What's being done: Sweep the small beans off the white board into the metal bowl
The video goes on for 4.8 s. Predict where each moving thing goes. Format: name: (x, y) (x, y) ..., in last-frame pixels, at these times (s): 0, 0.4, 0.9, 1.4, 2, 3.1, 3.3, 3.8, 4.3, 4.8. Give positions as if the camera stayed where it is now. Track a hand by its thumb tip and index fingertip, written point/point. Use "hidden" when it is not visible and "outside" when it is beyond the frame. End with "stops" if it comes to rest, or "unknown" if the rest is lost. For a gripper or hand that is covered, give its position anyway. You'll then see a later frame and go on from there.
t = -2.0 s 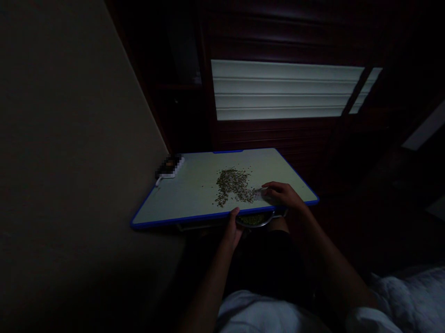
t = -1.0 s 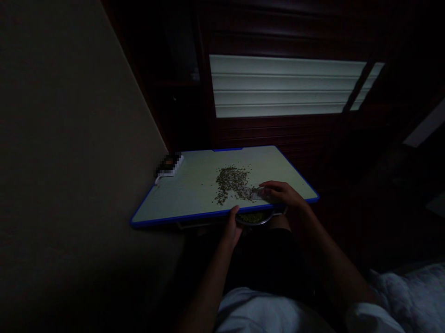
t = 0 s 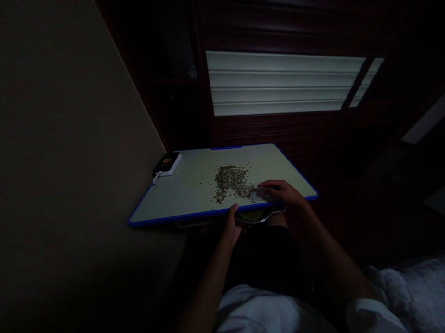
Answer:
clear plastic scraper: (259, 192) (257, 195) (258, 196) (256, 196) (265, 184) (264, 184) (260, 181) (256, 184) (258, 185) (260, 186)
left hand: (237, 204)/(239, 201) (237, 204)/(239, 200) (237, 204)/(240, 201) (236, 206)/(237, 202) (234, 208)/(235, 205) (235, 208)/(229, 205) (234, 209)/(231, 205) (233, 207)/(232, 204) stops
right hand: (264, 190)/(258, 188) (264, 192)/(258, 189) (264, 193)/(257, 190) (266, 192)/(259, 190) (272, 181)/(268, 175) (272, 181)/(271, 179) (269, 179)/(267, 176) (266, 181)/(261, 178) (267, 182)/(262, 180) (267, 181)/(264, 180)

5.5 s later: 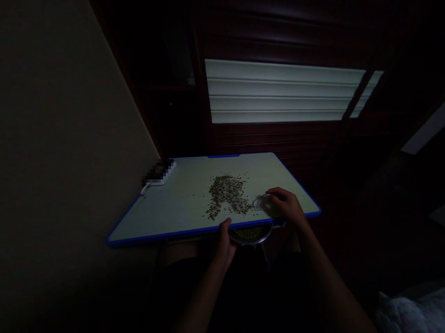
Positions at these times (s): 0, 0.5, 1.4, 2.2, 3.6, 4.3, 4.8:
right hand: (267, 195)/(266, 194) (268, 197)/(266, 195) (269, 200)/(266, 198) (269, 203)/(265, 202) (271, 195)/(266, 192) (265, 200)/(260, 199) (265, 202)/(260, 201)

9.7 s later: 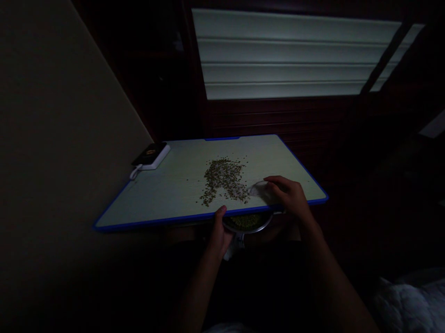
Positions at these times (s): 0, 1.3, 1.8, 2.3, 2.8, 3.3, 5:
clear plastic scraper: (259, 189) (261, 193) (259, 195) (260, 192) (258, 197) (272, 187) (259, 190)
right hand: (269, 185)/(263, 181) (270, 187)/(265, 185) (269, 188)/(263, 186) (270, 186)/(264, 184) (268, 190)/(262, 188) (282, 181)/(278, 178) (265, 185)/(264, 186)

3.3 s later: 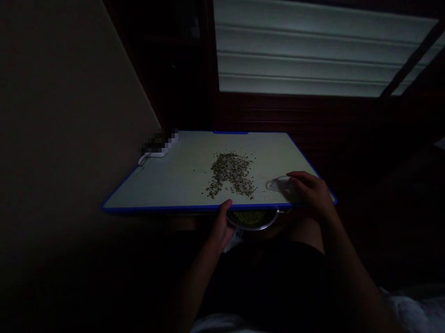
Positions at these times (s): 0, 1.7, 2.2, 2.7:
clear plastic scraper: (279, 185) (265, 186) (263, 190) (262, 194)
metal bowl: (252, 218) hidden hidden (253, 232)
right hand: (290, 180)/(285, 176) (271, 182)/(270, 183) (271, 183)/(269, 186) (271, 191)/(267, 191)

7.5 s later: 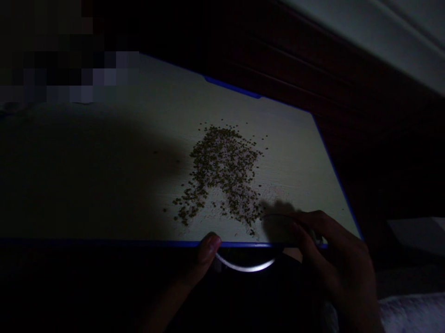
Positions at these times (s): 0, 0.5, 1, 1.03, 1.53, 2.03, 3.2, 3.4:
clear plastic scraper: (280, 220) (279, 229) (277, 235) (277, 235) (278, 234) (279, 235) (307, 223) (305, 225)
right hand: (296, 232)/(289, 225) (296, 239)/(291, 234) (301, 248)/(296, 248) (301, 248)/(295, 248) (301, 246)/(295, 243) (300, 246)/(295, 246) (310, 259)/(290, 251) (307, 260)/(288, 254)

